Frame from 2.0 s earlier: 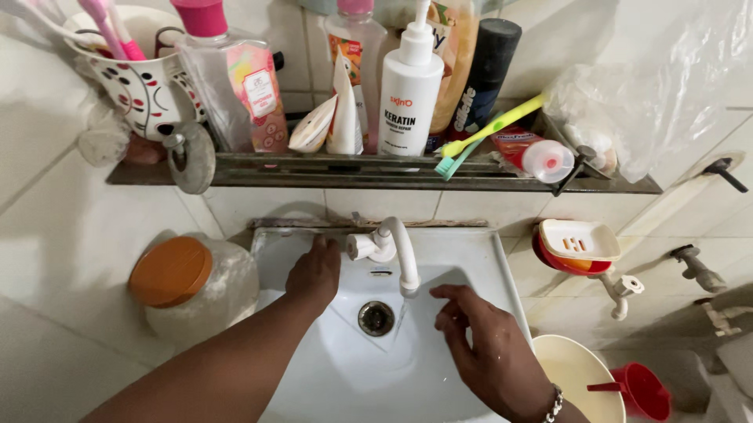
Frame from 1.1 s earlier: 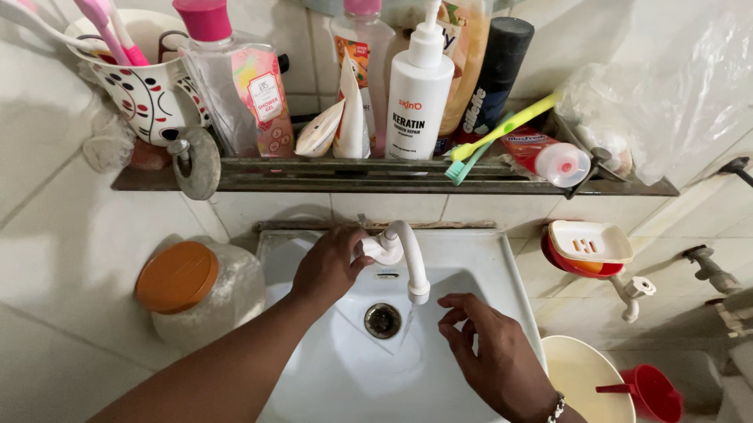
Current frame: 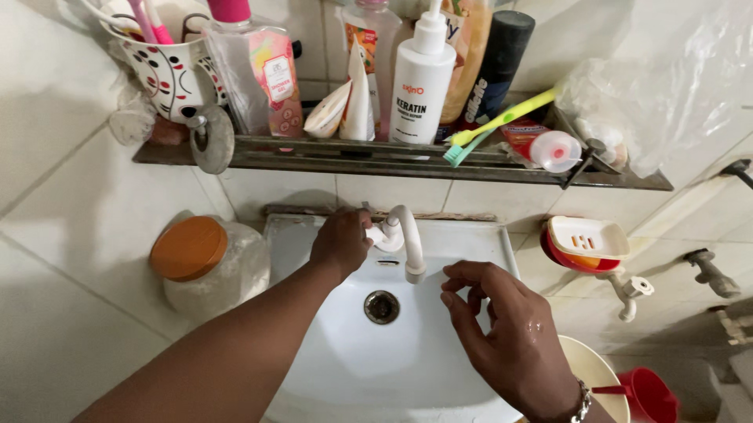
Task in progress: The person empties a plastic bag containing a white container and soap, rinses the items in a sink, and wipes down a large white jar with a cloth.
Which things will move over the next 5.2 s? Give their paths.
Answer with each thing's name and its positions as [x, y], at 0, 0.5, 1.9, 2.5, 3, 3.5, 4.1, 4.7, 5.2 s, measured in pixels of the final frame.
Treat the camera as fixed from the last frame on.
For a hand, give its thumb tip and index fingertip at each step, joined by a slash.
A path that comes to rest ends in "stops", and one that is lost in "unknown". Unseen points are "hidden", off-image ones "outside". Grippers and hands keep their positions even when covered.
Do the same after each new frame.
white mesh scrubbing cloth: [131, 120] [131, 120] hidden hidden hidden [136, 104] [104, 113] [86, 153] [204, 227]
left hand: [370, 241]/[366, 227] [397, 315]/[372, 277] [148, 105]/[131, 89] [157, 113]/[134, 97] [162, 109]/[143, 82] [164, 141]/[148, 130] [70, 121]/[56, 113] [30, 161]/[34, 157] [145, 218]/[175, 226]
right hand: [446, 300]/[454, 272] [452, 309]/[462, 280] [401, 336]/[401, 310] [380, 332]/[378, 309] [153, 177]/[89, 95] [182, 142]/[154, 74] [208, 142]/[167, 80] [210, 148]/[162, 93] [285, 252]/[289, 240]

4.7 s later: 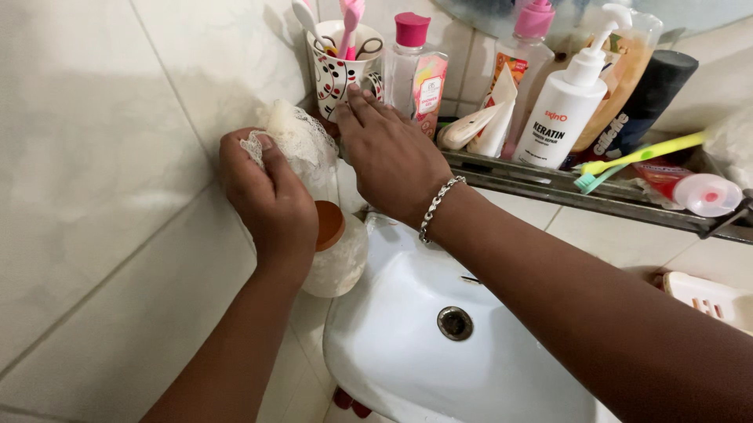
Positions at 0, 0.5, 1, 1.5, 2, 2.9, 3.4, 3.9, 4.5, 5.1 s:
white mesh scrubbing cloth: [294, 141] [361, 210] [500, 315] [562, 403] [496, 385] [475, 352] [462, 333] [607, 398] hidden hidden
clear plastic jar of white powder: [335, 258] [335, 258] [335, 258] [335, 258] [335, 258] [342, 259] [403, 330] [529, 381] [625, 420] [615, 407]
orange jar lid: [326, 224] [326, 224] [326, 224] [326, 224] [326, 224] [341, 221] [433, 304] [603, 374] outside [692, 400]
left hand: [266, 141]/[265, 139] [328, 193]/[340, 204] [491, 305]/[489, 305] [443, 329]/[432, 310] [387, 292]/[345, 260] [368, 288]/[318, 232] [393, 381]/[405, 283] outside/[530, 334] outside/[629, 368] outside/[623, 358]
right hand: [369, 150]/[346, 104] [424, 241]/[428, 231] [539, 320]/[508, 297] [552, 349]/[534, 361] [482, 339]/[472, 344] [334, 256]/[378, 209] [414, 340]/[456, 300] [556, 405]/[587, 357] outside/[672, 401] [638, 411]/[655, 382]

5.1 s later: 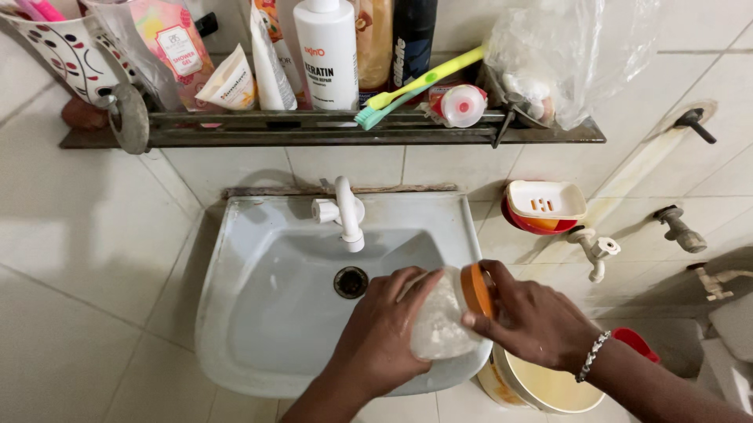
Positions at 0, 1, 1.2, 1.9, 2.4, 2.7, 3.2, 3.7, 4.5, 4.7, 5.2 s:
white mesh scrubbing cloth: hidden hidden [508, 300] [502, 244] [499, 212] [495, 242] [459, 228] [458, 231] [510, 268] [508, 291] [471, 294]
clear plastic jar of white powder: [442, 316] [437, 320] [409, 311] [387, 291] [394, 292] [399, 302] [391, 307] [393, 310] [395, 306] [407, 293] [393, 266]
orange jar lid: [476, 294] [462, 281] [472, 256] [424, 207] stops
left hand: [432, 367]/[440, 271] [435, 368]/[413, 275] [419, 364]/[376, 273] [400, 347]/[343, 253] [408, 339]/[348, 254] [408, 343]/[350, 265] [401, 349]/[343, 271] [404, 353]/[343, 273] [406, 348]/[351, 262] [413, 346]/[371, 242] [404, 309]/[354, 207]
right hand: [460, 313]/[484, 280] [463, 275]/[471, 276] [472, 225]/[459, 250] [423, 238]/[447, 193] [501, 214]/[507, 192] [506, 205]/[504, 203] [460, 247]/[466, 214] [467, 256]/[462, 217] [518, 230]/[483, 227] [503, 242]/[463, 239] [494, 261]/[457, 267]

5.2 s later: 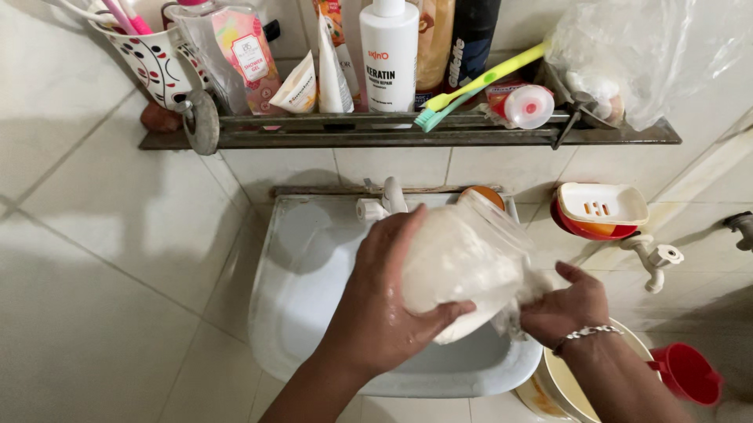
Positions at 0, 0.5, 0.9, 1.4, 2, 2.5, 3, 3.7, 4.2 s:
white mesh scrubbing cloth: [526, 300] [556, 272] hidden hidden hidden hidden [540, 267] [575, 260] [579, 251]
clear plastic jar of white powder: [465, 268] [467, 281] [498, 287] [496, 295] [506, 319] [483, 321] [470, 307] [498, 276] [483, 265]
left hand: [471, 312]/[422, 207] [470, 330]/[423, 217] [487, 353]/[469, 226] [472, 345]/[504, 252] [490, 344]/[530, 284] [497, 350]/[508, 303] [461, 357]/[430, 252] [485, 333]/[458, 213] [481, 324]/[446, 205]
right hand: [552, 266]/[510, 270] [568, 259]/[535, 249] [542, 260]/[512, 246] [533, 266]/[504, 252] [528, 280]/[499, 271] [513, 280]/[479, 278] [563, 259]/[534, 235] [587, 252]/[558, 230] [591, 238]/[561, 208]

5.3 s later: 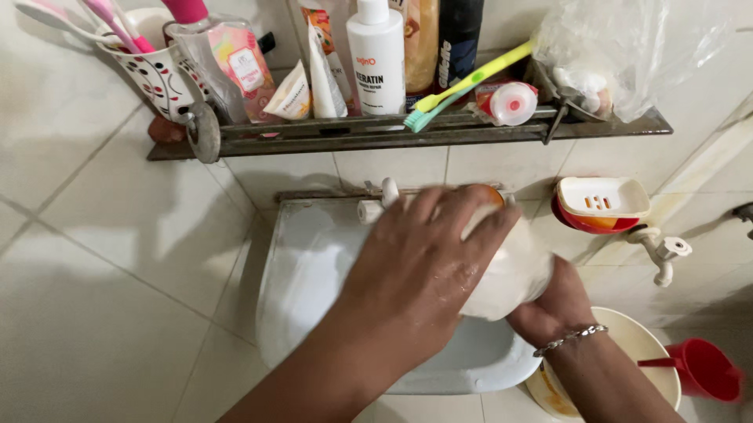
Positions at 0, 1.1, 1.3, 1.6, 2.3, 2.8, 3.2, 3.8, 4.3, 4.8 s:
white mesh scrubbing cloth: hidden hidden [578, 260] [630, 241] [687, 216] [664, 224] [665, 236] hidden hidden hidden
clear plastic jar of white powder: [500, 268] [497, 292] [501, 269] [523, 243] [533, 217] [533, 217] [487, 231] [523, 260] [525, 282] [511, 280]
left hand: [456, 278]/[510, 208] [481, 308]/[508, 244] [471, 319]/[470, 212] [483, 288]/[473, 189] [503, 279]/[465, 166] [497, 279]/[471, 156] [469, 305]/[413, 184] [475, 275]/[528, 184] [536, 322]/[570, 238] [537, 315]/[567, 258]
right hand: [525, 239]/[493, 224] [527, 268]/[497, 250] [588, 254]/[554, 227] [660, 227]/[630, 193] [696, 190]/[673, 156] [667, 194]/[633, 171] [663, 208]/[636, 187] [566, 226]/[531, 203] [534, 250]/[504, 232] [499, 276]/[472, 264]

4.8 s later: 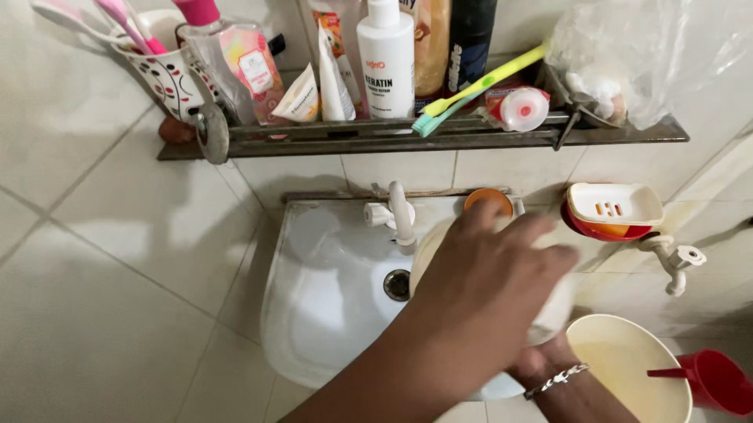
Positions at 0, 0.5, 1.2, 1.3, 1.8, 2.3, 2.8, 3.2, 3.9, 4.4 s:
white mesh scrubbing cloth: hidden hidden [589, 254] [592, 251] [593, 245] [589, 239] [602, 250] [564, 264] [554, 290] [539, 241]
clear plastic jar of white powder: [518, 288] [505, 306] [503, 268] [502, 265] [482, 262] [459, 260] [430, 260] [343, 244] [276, 210] [311, 253]
left hand: [545, 325]/[577, 267] [516, 359]/[534, 269] [470, 333]/[460, 212] [468, 331]/[457, 210] [468, 327]/[420, 215] [462, 320]/[390, 227] [440, 319]/[357, 236] [360, 303]/[246, 241] [293, 234]/[229, 213] [321, 278]/[260, 256]
right hand: [506, 282]/[478, 269] [514, 291]/[491, 281] [602, 233]/[579, 218] [604, 230]/[585, 214] [612, 239]/[583, 202] [621, 234]/[581, 199] [586, 232]/[602, 242] [583, 241]/[557, 242] [549, 265]/[549, 274] [526, 225]/[537, 229]

